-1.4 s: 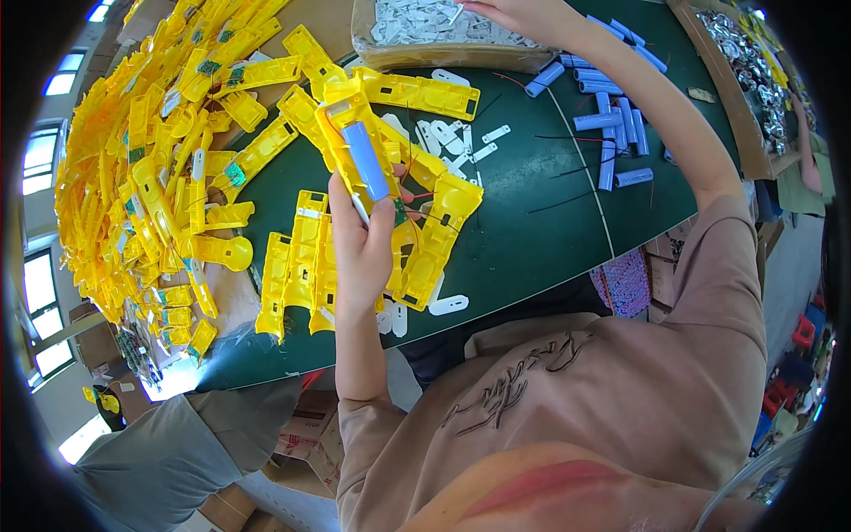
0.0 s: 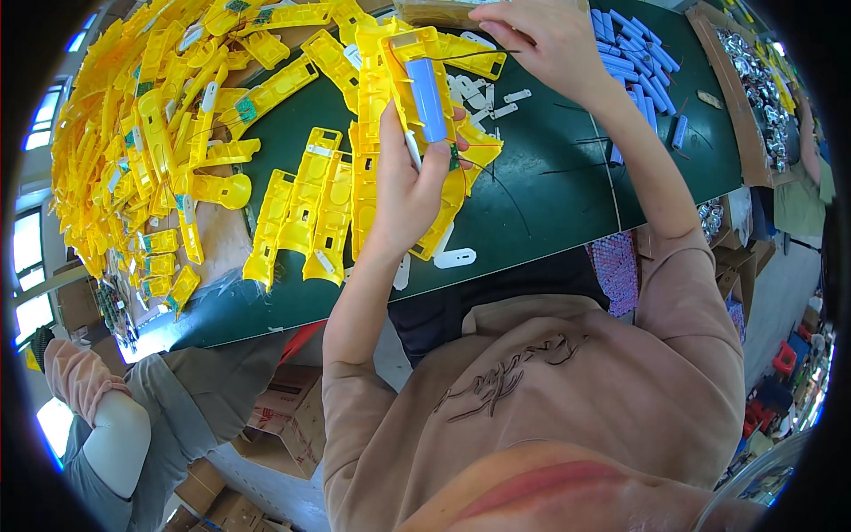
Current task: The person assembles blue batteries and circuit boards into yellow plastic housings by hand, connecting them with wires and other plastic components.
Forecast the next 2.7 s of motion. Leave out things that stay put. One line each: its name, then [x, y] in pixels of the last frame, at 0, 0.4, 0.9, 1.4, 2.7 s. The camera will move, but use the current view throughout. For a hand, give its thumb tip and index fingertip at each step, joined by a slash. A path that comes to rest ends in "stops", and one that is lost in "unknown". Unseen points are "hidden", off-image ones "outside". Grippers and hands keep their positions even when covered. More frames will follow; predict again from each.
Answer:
yellow plastic housing with blue battery: [423, 98] [428, 100] [437, 104] stops
small white plastic piece: hidden [489, 65] [431, 48] [439, 47] [439, 45]
left hand: [441, 141]/[424, 93] [443, 143]/[425, 94] [447, 143]/[431, 96] [447, 143]/[431, 97] [451, 149]/[442, 94]
right hand: [491, 25]/[489, 14] [496, 55]/[492, 50] [446, 52]/[449, 48] [454, 44]/[463, 37] [462, 49]/[429, 37]

